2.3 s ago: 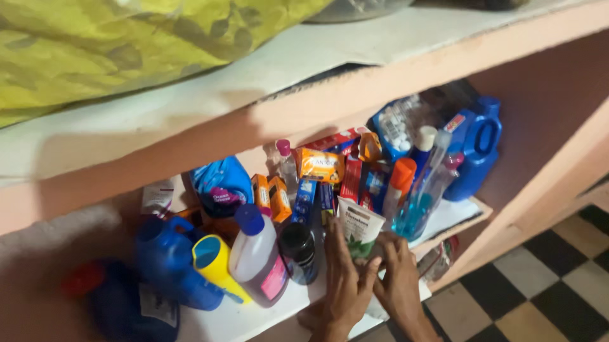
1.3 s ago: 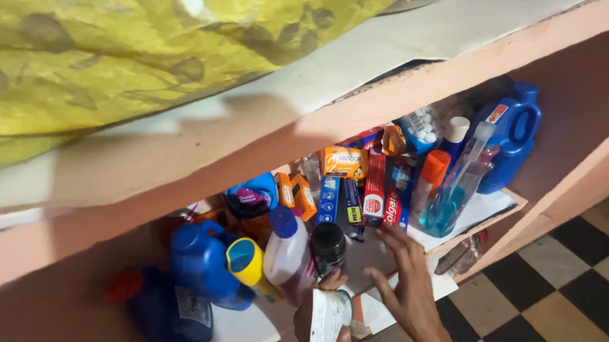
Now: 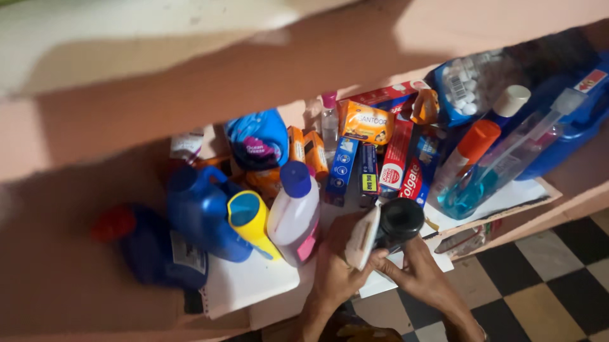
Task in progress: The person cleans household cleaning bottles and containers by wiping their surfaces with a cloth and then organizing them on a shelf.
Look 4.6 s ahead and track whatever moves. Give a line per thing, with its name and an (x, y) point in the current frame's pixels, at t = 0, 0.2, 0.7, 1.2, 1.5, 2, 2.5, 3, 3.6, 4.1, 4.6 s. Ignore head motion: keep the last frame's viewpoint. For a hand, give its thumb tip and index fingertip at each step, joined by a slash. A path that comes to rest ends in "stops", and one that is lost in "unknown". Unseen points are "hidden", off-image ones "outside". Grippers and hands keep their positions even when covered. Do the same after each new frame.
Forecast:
white and green face wash tube: (363, 239) (357, 255) (300, 335) hidden hidden hidden hidden hidden (258, 300) (258, 300) hidden
black bottle: (398, 224) (386, 234) (314, 334) (247, 320) stops
yellow spray can: (252, 224) (252, 224) (252, 224) (252, 224) (252, 224) (252, 224) (260, 192) (262, 222) (327, 208) (367, 190) (361, 203)
pink liquid bottle with blue cap: (295, 214) (295, 214) (295, 214) (295, 214) (295, 214) (295, 214) (289, 213) (308, 218) (378, 202) (415, 190) (408, 193)
small clear bottle with pink cap: hidden hidden hidden hidden hidden hidden hidden hidden (286, 200) (286, 200) (295, 213)
left hand: (388, 252)/(372, 215) (385, 268)/(361, 229) (312, 319)/(304, 296) (297, 284)/(288, 269) (296, 295)/(291, 282) (284, 282)/(247, 245) (290, 256)/(249, 216) (288, 244)/(254, 220) (352, 234)/(316, 205) (379, 233)/(347, 197) (329, 220)/(328, 193)
right hand: (377, 264)/(389, 236) (374, 269)/(387, 245) (330, 336)/(329, 301) (300, 290)/(313, 272) (300, 299)/(320, 269) (281, 262)/(337, 193) (276, 254)/(311, 199) (302, 268)/(307, 218) (355, 239)/(385, 214) (388, 232)/(420, 212) (360, 233)/(429, 213)

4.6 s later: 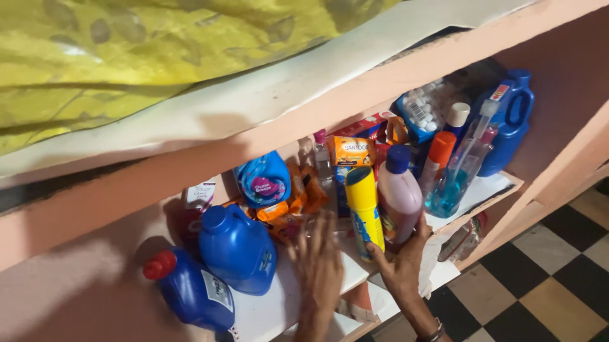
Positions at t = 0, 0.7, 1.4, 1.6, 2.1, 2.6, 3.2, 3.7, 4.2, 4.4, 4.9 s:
yellow spray can: (364, 213) (359, 204) (361, 212) (361, 212) (361, 212) (357, 212) (350, 201) (353, 203) (359, 208) (364, 212) (363, 215)
small clear bottle with pink cap: (312, 233) (326, 247) (329, 232) (335, 230) (414, 276) (525, 172) (498, 139) (487, 167) stops
orange and beige cloth: (357, 303) (357, 303) (357, 303) (357, 303) (357, 303) (357, 303) (357, 303) (357, 303) (365, 317) (369, 322) (377, 336)
left hand: (340, 237)/(332, 214) (328, 260)/(310, 235) (350, 238)/(335, 229) (355, 246)/(324, 221) (375, 298)/(356, 252) (377, 241)/(336, 212) (371, 232)/(333, 207) (373, 233)/(335, 207) (362, 234)/(329, 214) (363, 239)/(334, 220) (352, 231)/(321, 210)
right hand: (369, 243)/(421, 210) (366, 250)/(422, 218) (359, 251)/(413, 219) (367, 262)/(428, 241) (391, 291)/(402, 269) (492, 190)/(505, 188) (470, 174)/(496, 165) (474, 191)/(504, 177) (351, 306)/(345, 290) (351, 312)/(345, 299) (380, 324)/(377, 314)

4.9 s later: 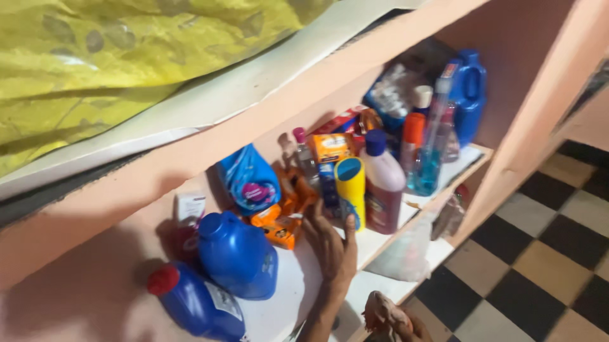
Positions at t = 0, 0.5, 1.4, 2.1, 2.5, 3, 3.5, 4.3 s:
orange and beige cloth: (386, 317) (413, 313) (286, 280) (228, 242) (285, 230) (286, 247) (334, 248) (393, 317)
blue detergent jug: (237, 256) (237, 256) (243, 263) (231, 313) (254, 284) (245, 301) (284, 293) (373, 319)
dark blue bottle with red cap: (199, 302) (199, 302) (211, 299) (230, 294) (236, 290) (232, 297) (232, 289) (247, 298)
left hand: (352, 217)/(320, 201) (271, 323)/(226, 333) (246, 310)/(204, 296) (267, 309)/(223, 290) (270, 306)/(225, 289) (266, 313)/(223, 291) (269, 308)/(225, 288) (273, 304)/(236, 281)
right hand: (388, 306)/(384, 297) (426, 331)/(422, 306) (246, 319)/(271, 243) (202, 269)/(244, 195) (248, 259)/(247, 221) (264, 274)/(257, 225) (302, 267)/(309, 245) (379, 317)/(385, 303)

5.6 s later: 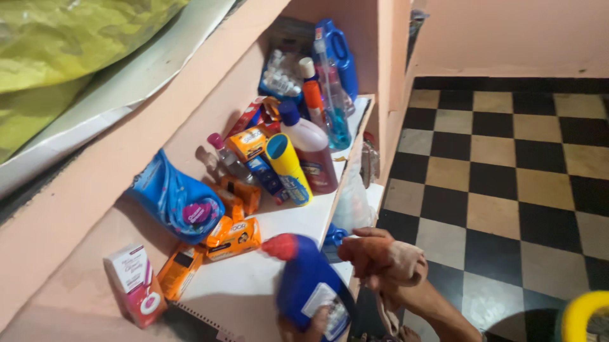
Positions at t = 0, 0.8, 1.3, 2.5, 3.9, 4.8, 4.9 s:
orange and beige cloth: (386, 263) (356, 253) (334, 255) (369, 238) (286, 273) (282, 279) (273, 284)
dark blue bottle with red cap: (310, 285) (336, 250) hidden (317, 267) stops
light blue fabric conditioner bottle: (178, 201) (178, 201) (178, 201) (178, 201) (178, 201) (173, 200) (193, 196)
left hand: (326, 307)/(301, 284) (314, 255)/(289, 237) (317, 254)/(298, 239) (212, 305)/(195, 287) (255, 278)/(241, 262) (250, 285)/(233, 267) (244, 290)/(224, 273)
right hand: (367, 281)/(356, 244) (340, 259)/(347, 240) (335, 255)/(327, 237) (373, 239)/(366, 226) (198, 196)/(212, 138) (166, 224)/(172, 169) (189, 230)/(190, 160)

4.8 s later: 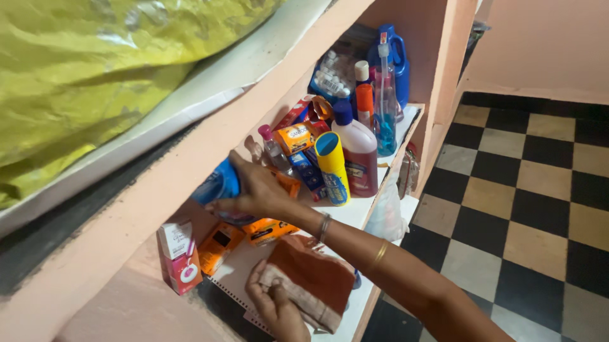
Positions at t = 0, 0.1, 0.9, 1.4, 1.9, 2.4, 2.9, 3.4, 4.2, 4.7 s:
orange and beige cloth: (308, 281) (300, 284) (298, 284) (307, 292) (304, 292) (307, 292) (305, 274) (296, 275) stops
light blue fabric conditioner bottle: (219, 190) (240, 189) (409, 269) (368, 262) (365, 267) (358, 266) (353, 263) stops
orange soap packet: (249, 212) (249, 212) (249, 212) (249, 212) (249, 212) (249, 212) (249, 212) (238, 204) (262, 172) (278, 150)
orange soap packet: (271, 229) (271, 229) (271, 229) (271, 229) (271, 229) (271, 229) (271, 229) (287, 200) (293, 202) (293, 202)
left hand: (277, 282)/(263, 262) (271, 286)/(254, 266) (267, 291)/(256, 272) (268, 304)/(262, 287) (269, 306)/(263, 288) (271, 301)/(267, 287) (270, 279)/(261, 263) (254, 272)/(244, 261) (256, 274)/(250, 255) (255, 273)/(251, 255)
right hand: (212, 212)/(221, 162) (234, 220)/(240, 154) (396, 285)/(407, 269) (366, 274)/(375, 254) (368, 277)/(374, 258) (361, 279)/(370, 258) (362, 248)/(377, 226) (258, 225)/(238, 217) (251, 216)/(251, 201) (262, 167)/(245, 142)

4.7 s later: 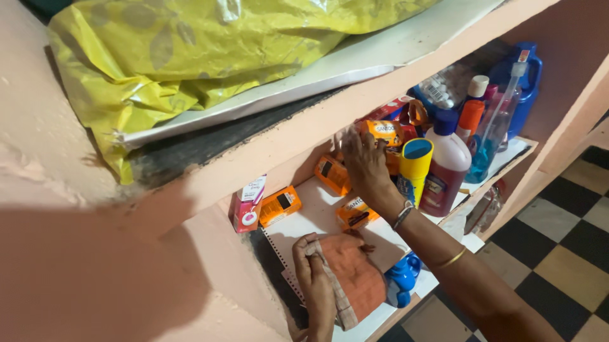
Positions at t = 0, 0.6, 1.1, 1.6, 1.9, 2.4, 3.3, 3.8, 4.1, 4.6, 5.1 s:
orange and beige cloth: (348, 276) (359, 279) (355, 280) (353, 281) (352, 278) (355, 288) (353, 278) (354, 274) (355, 274) (351, 271) (349, 275)
pink and white carton: (248, 203) (248, 203) (248, 203) (248, 203) (248, 203) (270, 210) (412, 132) hidden hidden hidden hidden
orange soap packet: (279, 205) (279, 205) (279, 205) (289, 212) (360, 163) (347, 172) (347, 172) (347, 172) (331, 182) (413, 98) (422, 103)
orange soap packet: (379, 152) (389, 162) stops
orange soap packet: (333, 175) (352, 160) (377, 142) (351, 191) (351, 191) (351, 191) (314, 202) (426, 99) (441, 117) stops
right hand: (353, 162)/(346, 133) (334, 182)/(318, 158) (319, 166)/(323, 147) (295, 225)/(289, 193) (364, 153)/(362, 129) (284, 212)/(267, 200) (304, 232)/(311, 194) (377, 102)/(386, 82) (323, 172)/(322, 161) (366, 105)/(369, 88) (357, 216)/(344, 206)

